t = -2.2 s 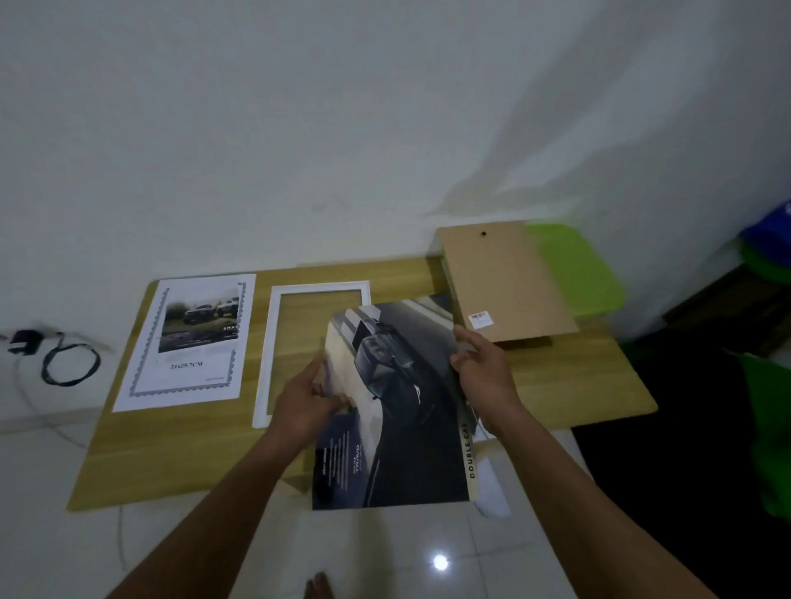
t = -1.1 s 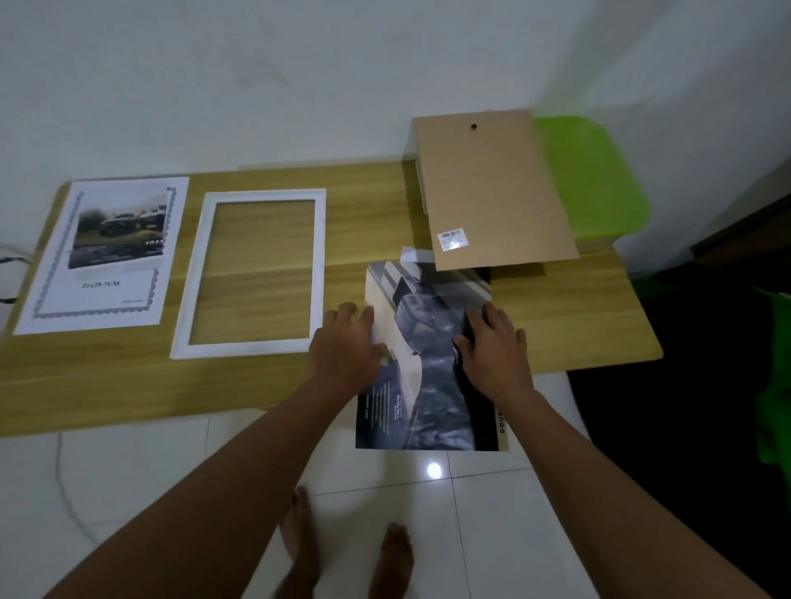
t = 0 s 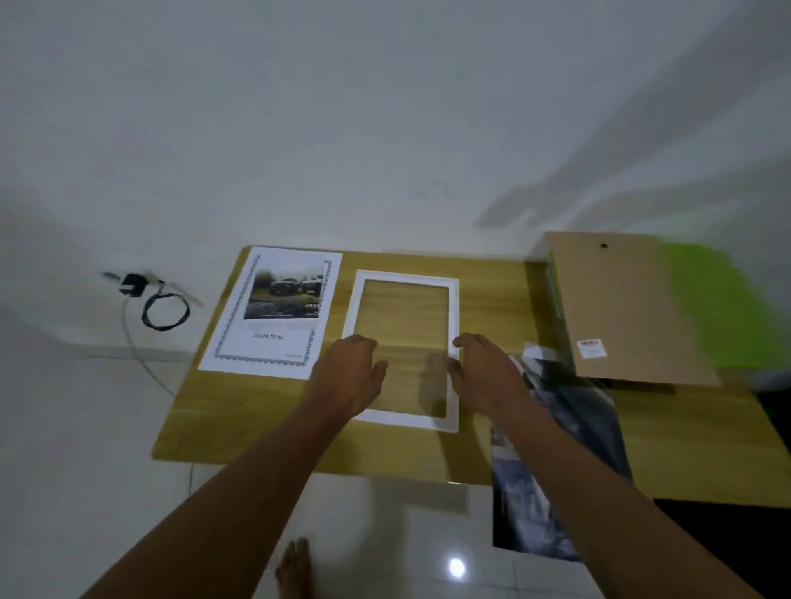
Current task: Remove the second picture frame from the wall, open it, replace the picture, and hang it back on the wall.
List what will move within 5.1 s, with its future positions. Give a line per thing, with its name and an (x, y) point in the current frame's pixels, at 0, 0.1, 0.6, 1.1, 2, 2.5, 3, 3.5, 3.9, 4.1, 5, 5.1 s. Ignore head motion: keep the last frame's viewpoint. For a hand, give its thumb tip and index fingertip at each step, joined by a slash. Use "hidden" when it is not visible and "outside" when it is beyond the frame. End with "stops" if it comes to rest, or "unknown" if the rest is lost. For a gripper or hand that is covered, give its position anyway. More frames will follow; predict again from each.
Document Frame A4 paper sheet: (274, 322) (274, 322) (274, 322) (270, 331) (242, 371) (231, 399) (238, 404) (209, 398) (211, 357) (232, 334) (368, 277) (385, 271)
small pickup truck photo: (287, 290) (287, 290) (274, 285) (277, 296) (275, 282) stops
left hand: (388, 358)/(376, 340) (340, 339)/(331, 324) (265, 300)/(269, 290) (267, 299)/(273, 283) (265, 289)/(270, 277) (268, 288)/(270, 279) (214, 356)/(195, 324) (166, 350)/(166, 322) (153, 299)/(163, 275) (172, 276)/(180, 240) (354, 168)/(337, 164) (343, 194)/(333, 209)
right hand: (450, 358)/(455, 346) (402, 342)/(407, 329) (276, 332)/(290, 319) (266, 361)/(288, 353) (236, 385)/(272, 360) (230, 416)/(263, 374) (239, 402)/(275, 369) (234, 391)/(274, 362) (265, 361)/(283, 331) (282, 334)/(302, 306) (381, 279)/(385, 233) (411, 276)/(409, 232)

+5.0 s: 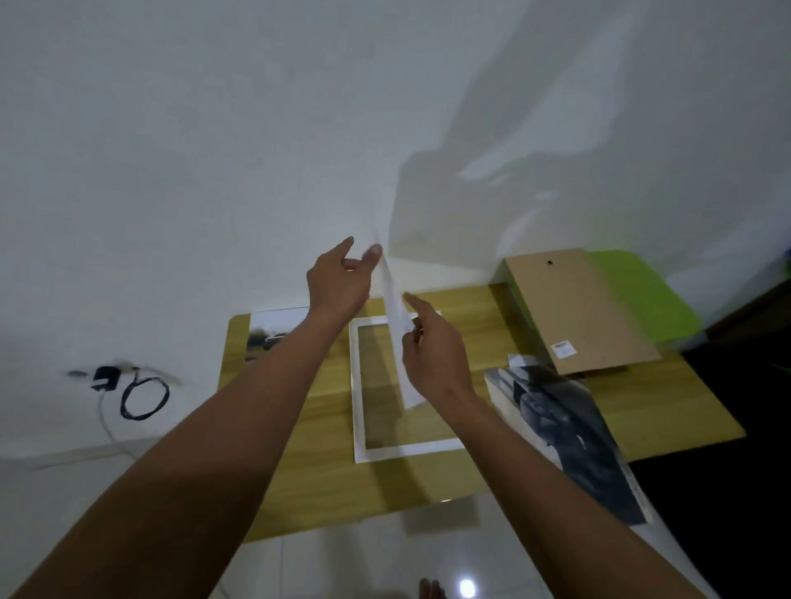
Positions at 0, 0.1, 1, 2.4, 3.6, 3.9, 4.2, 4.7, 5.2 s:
Document Frame A4 paper sheet: (398, 331) (410, 323) (403, 378) (405, 372) (403, 362) stops
brown backing board: (576, 310) (576, 310) (576, 310) (576, 310) (576, 310) (570, 313) (569, 315) (544, 321) (424, 350)
left hand: (377, 245)/(351, 239) (365, 265)/(347, 275) (363, 380)/(349, 350) (384, 397)/(366, 357) (527, 301)/(512, 292) (555, 304)/(537, 290) (559, 317)/(531, 295) (515, 331)/(493, 297) (397, 365)/(372, 324)
right hand: (414, 331)/(409, 292) (437, 324)/(426, 287) (449, 381)/(449, 356) (430, 383)/(438, 356) (568, 299)/(570, 290) (621, 313)/(629, 298) (620, 317)/(626, 304) (597, 328)/(602, 296) (466, 369)/(474, 327)

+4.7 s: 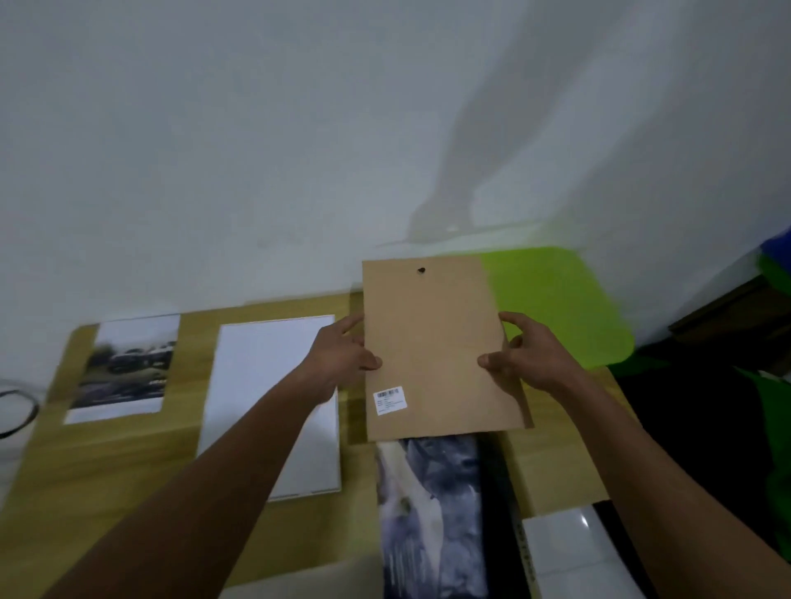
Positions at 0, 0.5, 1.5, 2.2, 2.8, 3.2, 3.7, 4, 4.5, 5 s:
Document Frame A4 paper sheet: (266, 395) (266, 395) hidden hidden hidden hidden hidden hidden hidden (184, 319)
white A4 picture frame: (272, 405) (272, 405) (272, 405) (272, 405) (272, 405) (273, 410) (258, 398) (236, 370) (199, 370) (198, 333)
brown backing board: (438, 346) (280, 383) (269, 416) (271, 416) (274, 413) (275, 410) (260, 398) (240, 369) (220, 388) hidden
left hand: (379, 368)/(367, 318) (226, 413)/(208, 354) (219, 427)/(195, 379) (234, 423)/(222, 375) (234, 418)/(238, 362) (220, 424)/(222, 407) (202, 431)/(202, 378) (170, 416)/(161, 342) (173, 422)/(160, 327) (233, 451)/(217, 343)
right hand: (485, 365)/(504, 318) (319, 415)/(345, 356) (310, 441)/(331, 379) (291, 430)/(308, 370) (276, 435)/(301, 359) (281, 426)/(327, 379) (271, 410)/(315, 381) (269, 385)/(300, 356) (162, 304)/(249, 265) (239, 278)/(303, 204)

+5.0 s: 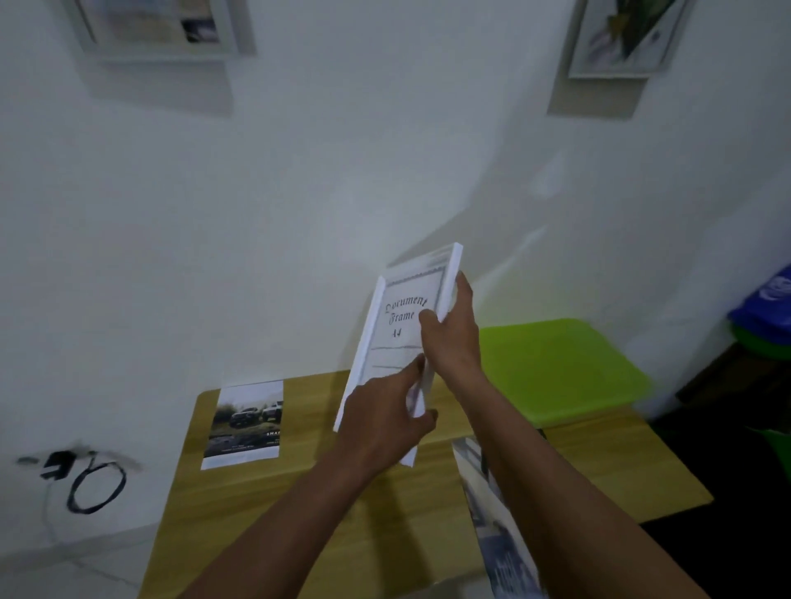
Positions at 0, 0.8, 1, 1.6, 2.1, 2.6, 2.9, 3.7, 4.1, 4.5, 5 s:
Document Frame A4 paper sheet: (398, 336) (400, 253) (410, 195) (423, 87) (417, 73) (418, 75) (417, 74) (417, 71) (413, 74) (414, 74) (410, 79)
white A4 picture frame: (400, 346) (401, 252) (414, 192) (430, 79) (423, 63) (425, 64) (424, 63) (423, 62) stops
left hand: (437, 409)/(425, 345) (333, 239)/(306, 160) (349, 182)/(321, 92) (363, 63)/outside (361, 58)/outside (361, 58)/outside (360, 55)/outside (373, 56)/outside (368, 57)/outside (367, 58)/outside (372, 50)/outside
right hand: (429, 312)/(460, 273) (470, 233)/(491, 156) (480, 174)/(513, 85) (492, 57)/outside (478, 43)/outside (479, 48)/outside (481, 47)/outside (484, 40)/outside (483, 41)/outside (482, 36)/outside (488, 31)/outside

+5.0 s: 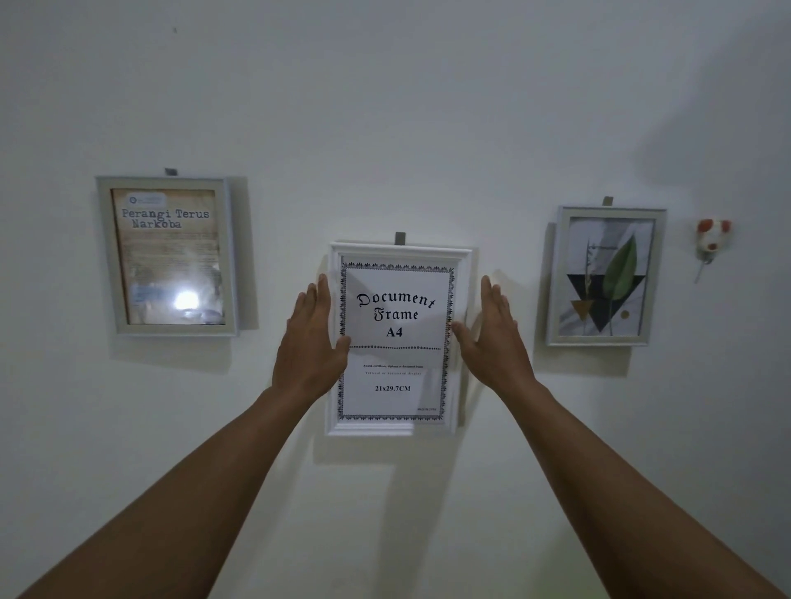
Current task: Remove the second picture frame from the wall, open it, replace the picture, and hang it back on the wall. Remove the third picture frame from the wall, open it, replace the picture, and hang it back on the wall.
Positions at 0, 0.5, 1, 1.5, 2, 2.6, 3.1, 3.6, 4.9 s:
small frame with leaf picture: (604, 277) (604, 277) (604, 277) (609, 276) (584, 291) (352, 595) outside outside outside
left hand: (349, 335)/(316, 275) (477, 313)/(462, 284) (572, 290)/(554, 263) (561, 296)/(561, 241) (531, 310)/(524, 245) outside/(271, 549) outside outside outside
right hand: (455, 321)/(490, 279) (551, 318)/(569, 300) (664, 288)/(678, 275) (645, 296)/(658, 263) (634, 314)/(650, 257) outside/(438, 538) outside outside outside

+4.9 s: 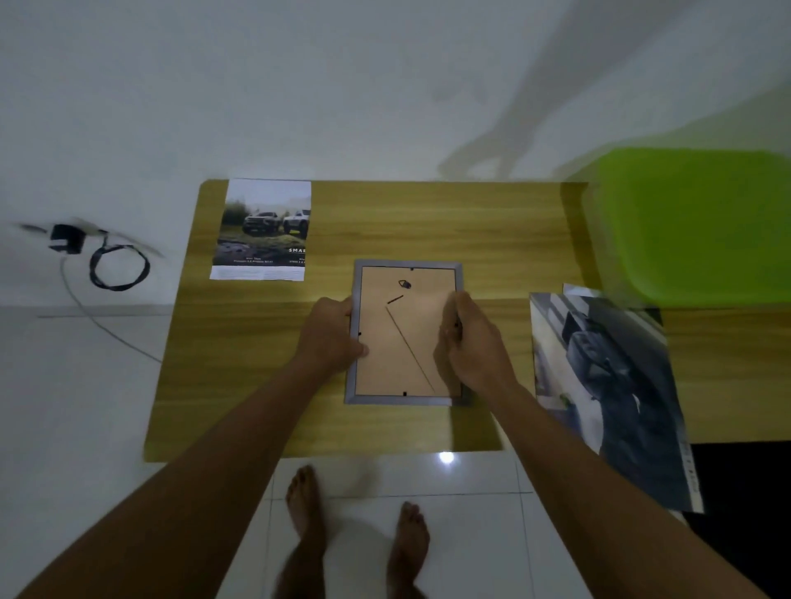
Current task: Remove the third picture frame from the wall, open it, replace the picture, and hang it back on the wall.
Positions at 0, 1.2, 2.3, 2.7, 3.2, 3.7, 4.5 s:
left hand: (371, 352)/(349, 305) (365, 400)/(351, 313) stops
right hand: (455, 324)/(456, 299) (411, 402)/(405, 396) (451, 318)/(458, 297) (458, 322)/(459, 297) (456, 320)/(459, 299) (454, 321)/(457, 306) (409, 262)/(413, 261)

